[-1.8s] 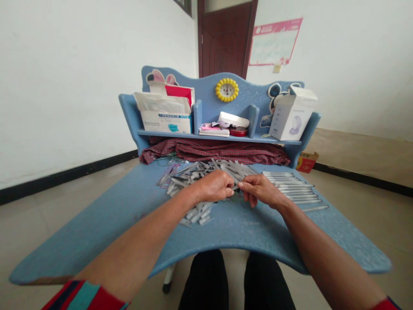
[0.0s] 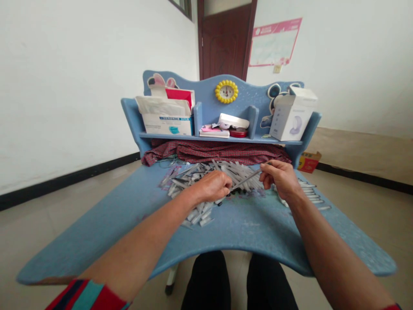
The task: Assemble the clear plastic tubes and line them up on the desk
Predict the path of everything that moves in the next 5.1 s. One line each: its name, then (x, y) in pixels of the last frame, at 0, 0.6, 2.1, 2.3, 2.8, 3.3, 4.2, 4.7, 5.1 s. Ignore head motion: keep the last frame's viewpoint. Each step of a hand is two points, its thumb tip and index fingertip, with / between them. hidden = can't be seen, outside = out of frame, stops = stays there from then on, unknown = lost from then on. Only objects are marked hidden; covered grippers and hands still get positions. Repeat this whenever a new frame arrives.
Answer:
clear plastic pen tube: (245, 181) (249, 180) (247, 188) (250, 181) (246, 180) (277, 172) (275, 176) (281, 174) (281, 174)
left hand: (225, 191)/(228, 195) (237, 193)/(237, 194) (237, 205)/(239, 207) (239, 200)/(240, 201) (242, 190)/(235, 190) (242, 193)/(238, 196) (230, 198)/(229, 201) (219, 200)/(220, 204) (221, 200)/(221, 204)
right hand: (259, 165)/(263, 173) (261, 163)/(264, 172) (247, 178)/(249, 184) (250, 169)/(252, 176) (248, 183)/(240, 182) (289, 173)/(280, 170) (288, 180)/(283, 177) (254, 181)/(252, 182) (245, 188)/(244, 189)

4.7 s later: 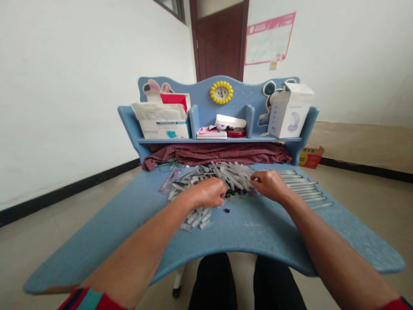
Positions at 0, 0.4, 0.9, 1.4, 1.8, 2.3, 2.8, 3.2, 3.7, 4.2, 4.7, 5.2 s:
clear plastic pen tube: hidden hidden hidden (231, 173) (230, 171) (229, 175) (245, 182) (243, 191) (241, 190) (245, 179) (235, 156) (224, 162)
left hand: (218, 202)/(219, 206) (220, 202)/(220, 206) (223, 190)/(222, 192) (215, 173)/(214, 174) (210, 170)/(210, 170) (211, 173)/(213, 173) (232, 195)/(234, 196) (239, 207)/(239, 208) (238, 208)/(237, 209) (241, 197)/(238, 198) (228, 174)/(227, 174) (217, 180)/(216, 180)
right hand: (253, 181)/(251, 182) (244, 188)/(243, 190) (241, 189)/(244, 188) (245, 179)/(246, 182) (246, 179)/(246, 182) (247, 182)/(248, 186) (258, 165)/(259, 169) (244, 179)/(248, 182) (239, 180)/(244, 186) (249, 170)/(252, 176) (230, 200)/(233, 202) (227, 207)/(228, 207)

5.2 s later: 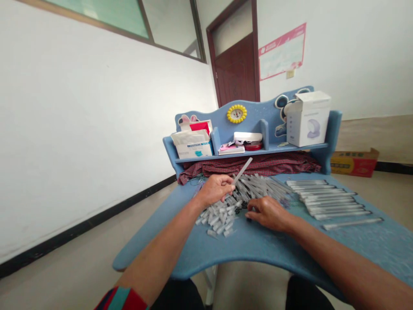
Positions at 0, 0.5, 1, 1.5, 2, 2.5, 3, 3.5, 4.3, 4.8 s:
clear plastic pen tube: (241, 172) (204, 204) (210, 212) (211, 213) (210, 213) (209, 212) (209, 214) (210, 216) (211, 211) (217, 218)
thin black pen refill: hidden hidden hidden hidden hidden (234, 178) (233, 182) (229, 189) (227, 201) (222, 212)
left hand: (235, 189)/(235, 189) (200, 224)/(202, 229) (200, 230)/(205, 236) (199, 231)/(204, 236) (199, 230)/(205, 233) (198, 229)/(203, 228) (198, 229)/(203, 229) (199, 231)/(204, 231) (198, 230)/(202, 229) (202, 236)/(206, 235)
right hand: (248, 214)/(249, 215) (250, 205)/(251, 208) (239, 202)/(244, 199) (240, 191)/(241, 192) (238, 191)/(241, 195) (245, 165)/(249, 171) (243, 167)/(249, 174) (235, 179)/(243, 186) (244, 214)/(244, 214) (234, 207)/(235, 206)

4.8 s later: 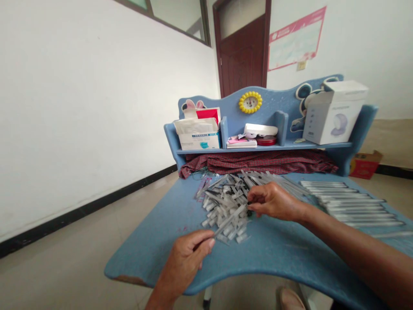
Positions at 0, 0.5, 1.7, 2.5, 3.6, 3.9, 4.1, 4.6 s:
thin black pen refill: (236, 214) (231, 222) (230, 225) (229, 226) hidden hidden hidden hidden
left hand: (213, 242)/(216, 239) (214, 243)/(218, 240) (213, 246)/(217, 247) (211, 246)/(216, 246) (209, 246)/(214, 245) (210, 246)/(214, 245) stops
right hand: (250, 209)/(252, 208) (251, 209)/(251, 212) (252, 214)/(251, 219) (249, 217)/(248, 214) (245, 214)/(248, 216) (243, 213)/(252, 219) (242, 209)/(255, 223) (242, 207)/(255, 220)

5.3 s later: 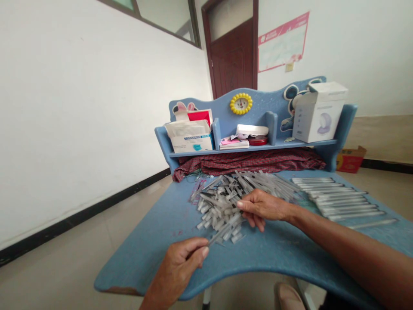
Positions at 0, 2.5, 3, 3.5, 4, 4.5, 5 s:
clear plastic pen tube: (224, 229) (231, 223) (316, 174) (310, 175) (305, 176) (300, 176) (300, 176)
right hand: (236, 209)/(249, 220) (250, 213)/(243, 210) (345, 174)/(341, 179) unknown

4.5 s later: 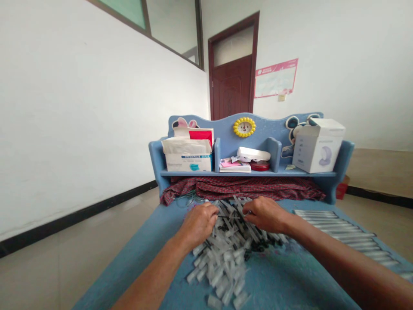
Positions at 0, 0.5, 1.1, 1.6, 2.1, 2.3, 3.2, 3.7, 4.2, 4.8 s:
thin black pen refill: hidden hidden hidden (224, 202) (226, 209) (231, 216) (238, 205) (239, 210) (236, 212) (227, 233)
clear plastic pen tube: hidden hidden hidden hidden hidden hidden (211, 208) (216, 210) (224, 209) (223, 210)
left hand: (216, 217)/(218, 220) (215, 219)/(217, 221) (214, 217)/(215, 221) (217, 215)/(224, 208) (214, 212)/(217, 212) (213, 212)/(215, 213) (207, 211)/(210, 212) (214, 217)/(215, 220) (224, 217)/(226, 223) (222, 217)/(221, 225)
right hand: (248, 216)/(247, 218) (231, 210)/(230, 206) (235, 212)/(241, 220) (238, 212)/(241, 215) (238, 214)/(241, 217) (248, 225)/(248, 227) (262, 209)/(265, 215) (260, 210)/(264, 215) (246, 215)/(249, 220) (242, 247)/(237, 253)

